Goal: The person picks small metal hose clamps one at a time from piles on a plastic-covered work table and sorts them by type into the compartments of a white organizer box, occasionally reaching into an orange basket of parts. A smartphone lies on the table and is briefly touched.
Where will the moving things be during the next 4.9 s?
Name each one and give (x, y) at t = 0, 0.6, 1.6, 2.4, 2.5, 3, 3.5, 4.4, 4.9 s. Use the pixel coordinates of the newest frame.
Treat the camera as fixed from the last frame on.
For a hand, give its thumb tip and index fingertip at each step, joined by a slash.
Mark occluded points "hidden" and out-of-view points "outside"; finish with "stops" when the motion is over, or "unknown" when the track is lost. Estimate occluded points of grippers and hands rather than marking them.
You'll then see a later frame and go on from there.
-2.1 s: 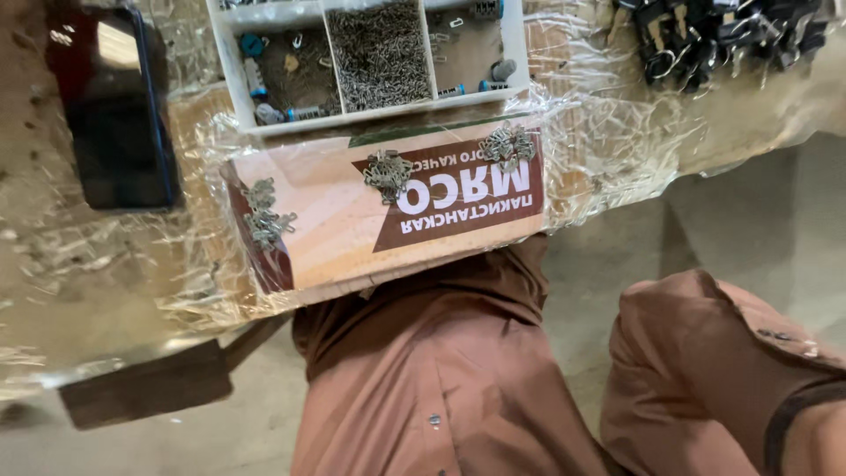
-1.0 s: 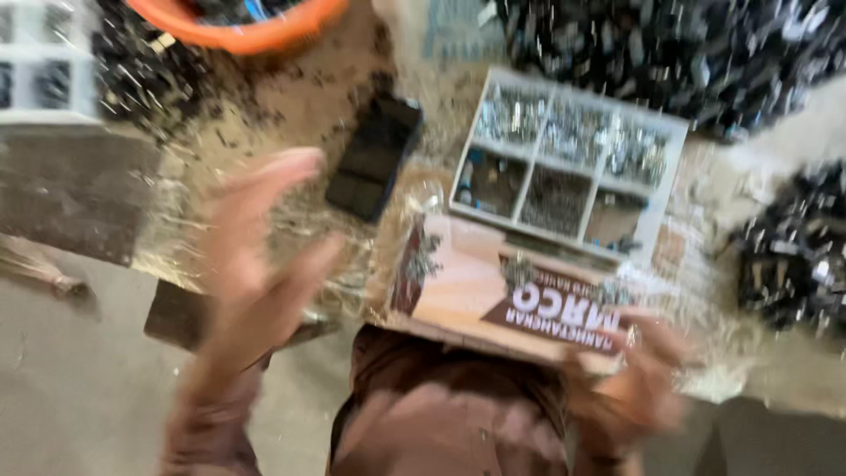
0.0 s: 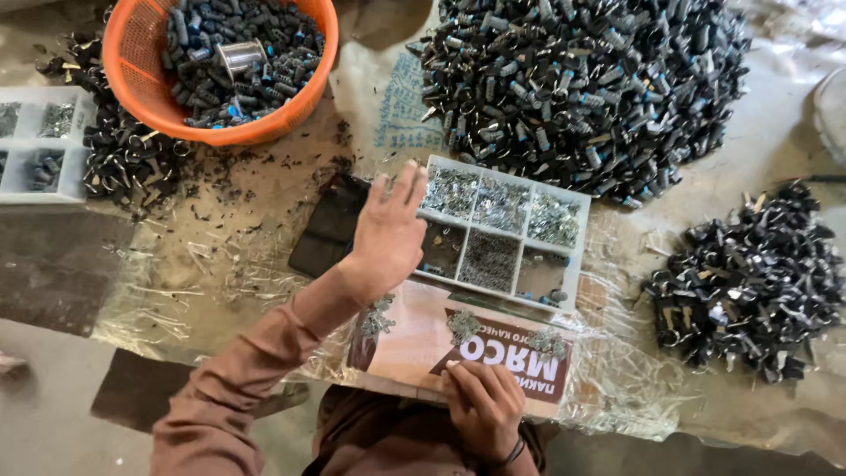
gray lock cylinder with blue cap: hidden hidden hidden (466, 240) (467, 244) (471, 248) (470, 252) (469, 251) (476, 255)
left hand: (420, 250)/(410, 232) (429, 243)/(420, 235) (486, 331)/(504, 307) (472, 258)/(470, 221) (472, 259)/(470, 223) (471, 265)/(468, 229) (469, 268)/(469, 233) (470, 267)/(468, 233) (475, 271)/(475, 238)
right hand: (446, 371)/(453, 366) (454, 382)/(461, 374) (501, 322)/(504, 304) (489, 245)/(497, 238) (485, 255)/(492, 246) (491, 253)/(490, 257) (487, 253)/(485, 256) (497, 269)/(496, 254) (499, 267)/(501, 258)

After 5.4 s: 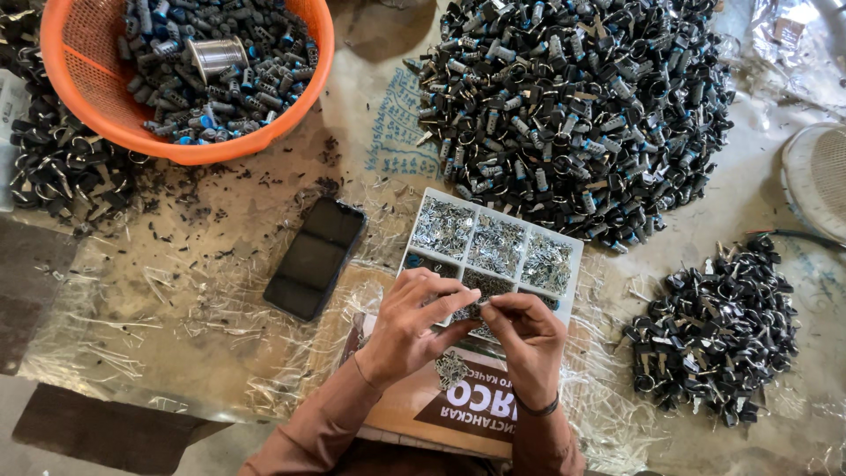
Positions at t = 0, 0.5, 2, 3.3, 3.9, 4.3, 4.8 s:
gray lock cylinder with blue cap: (473, 308) (477, 309) (485, 314) (485, 297) (474, 287) stops
left hand: (471, 324)/(476, 291) (474, 322)/(480, 293) (484, 328)/(490, 296) (483, 312)/(491, 281) (478, 303)/(479, 270) stops
right hand: (490, 312)/(494, 302) (488, 317)/(495, 308) (502, 324)/(510, 312) (490, 299)/(495, 293) (498, 281)/(506, 274) (489, 293)/(489, 282) (509, 290)/(509, 281)

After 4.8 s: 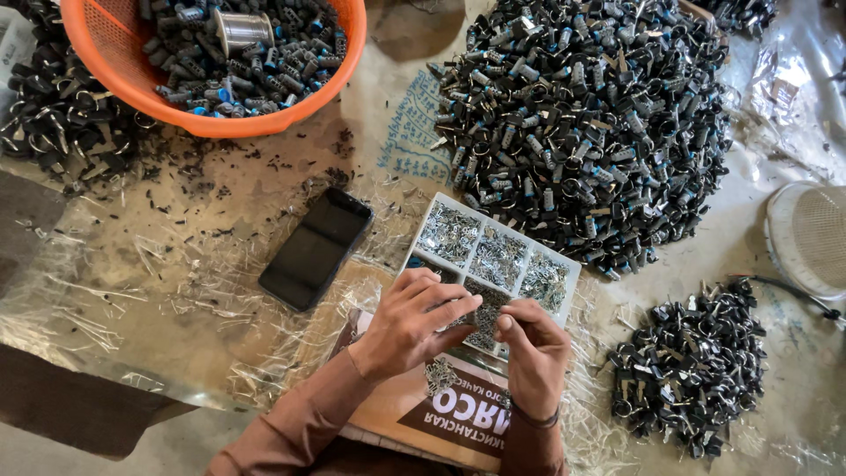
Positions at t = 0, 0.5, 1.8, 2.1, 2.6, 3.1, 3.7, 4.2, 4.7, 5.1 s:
gray lock cylinder with blue cap: (472, 316) (469, 312) (467, 313) (467, 312) (413, 464) (331, 435) (342, 439) (382, 461) (386, 472) outside
left hand: (474, 330)/(477, 300) (469, 326)/(473, 294) (471, 325)/(467, 297) (468, 327)/(460, 298) outside/(408, 451) (344, 455)/(324, 417) (350, 452)/(336, 419) outside/(381, 442) outside/(387, 457) outside/(378, 458)
right hand: (504, 323)/(505, 314) (484, 319)/(487, 311) (756, 410)/(748, 406) (508, 437)/(509, 426) (456, 455)/(479, 445) (365, 454)/(382, 419) (381, 440)/(383, 433) (407, 475)/(418, 468) (405, 468)/(406, 468) (390, 463)/(394, 443)

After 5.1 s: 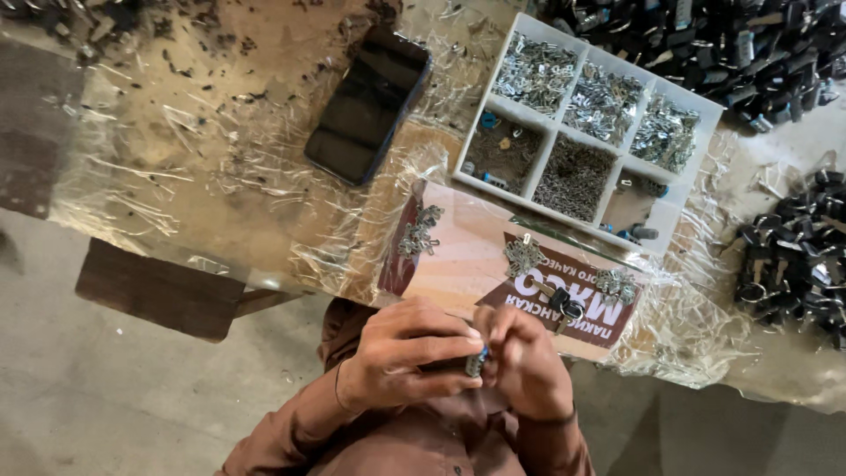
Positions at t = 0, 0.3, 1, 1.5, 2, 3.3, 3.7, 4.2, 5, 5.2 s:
gray lock cylinder with blue cap: (476, 361) (420, 328) (487, 354) (492, 367) (484, 361) (494, 370) (456, 359) (461, 348) (491, 363) (492, 363)
left hand: (474, 380)/(475, 342) (428, 346)/(414, 306) (485, 376)/(485, 331) (483, 382)/(493, 349) (482, 385)/(481, 345) (486, 385)/(494, 353) (456, 383)/(451, 341) (463, 372)/(458, 327) (485, 380)/(486, 342) (482, 381)/(490, 347)
right hand: (481, 349)/(484, 329) (429, 277)/(441, 247) (514, 359)/(524, 360) (511, 364)/(530, 376) (493, 328)/(511, 302) (501, 371)/(513, 367) (459, 332)/(470, 306) (488, 364)/(490, 357) (504, 369)/(509, 364) (504, 366)/(512, 364)

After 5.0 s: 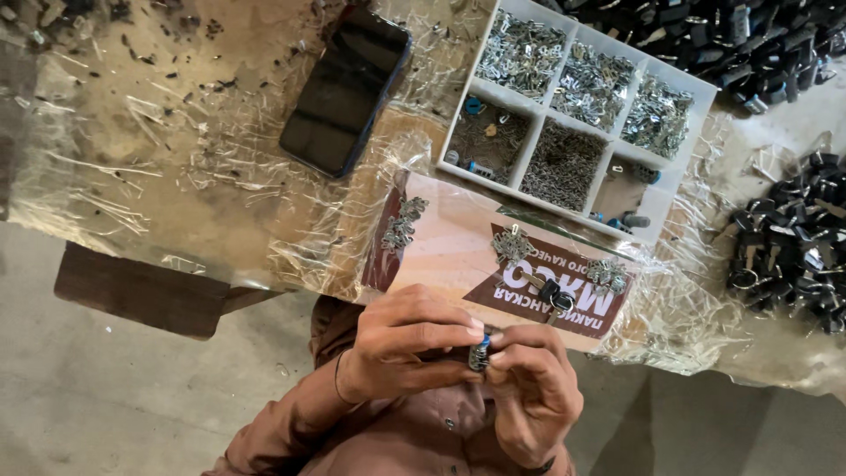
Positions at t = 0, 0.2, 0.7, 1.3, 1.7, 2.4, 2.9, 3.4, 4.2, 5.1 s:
gray lock cylinder with blue cap: (480, 353) (481, 353) (486, 360) (474, 340) (491, 352) (489, 350) (495, 358) (498, 358) (517, 387) (519, 371)
left hand: (475, 370)/(474, 332) (471, 371)/(478, 337) (479, 379)/(487, 346) (472, 365)/(474, 321) (485, 376)/(492, 337) (482, 370)/(487, 325) (489, 380)/(492, 335) (494, 372)/(505, 340) (510, 406)/(521, 374) (513, 397)/(522, 352)
right hand: (495, 358)/(499, 353) (495, 355)/(503, 353) (494, 374)/(505, 347) (491, 330)/(497, 320) (523, 352)/(524, 347) (492, 380)/(496, 367) (520, 365)/(530, 366) (513, 367)/(512, 361) (534, 398)/(538, 386) (551, 386)/(558, 381)

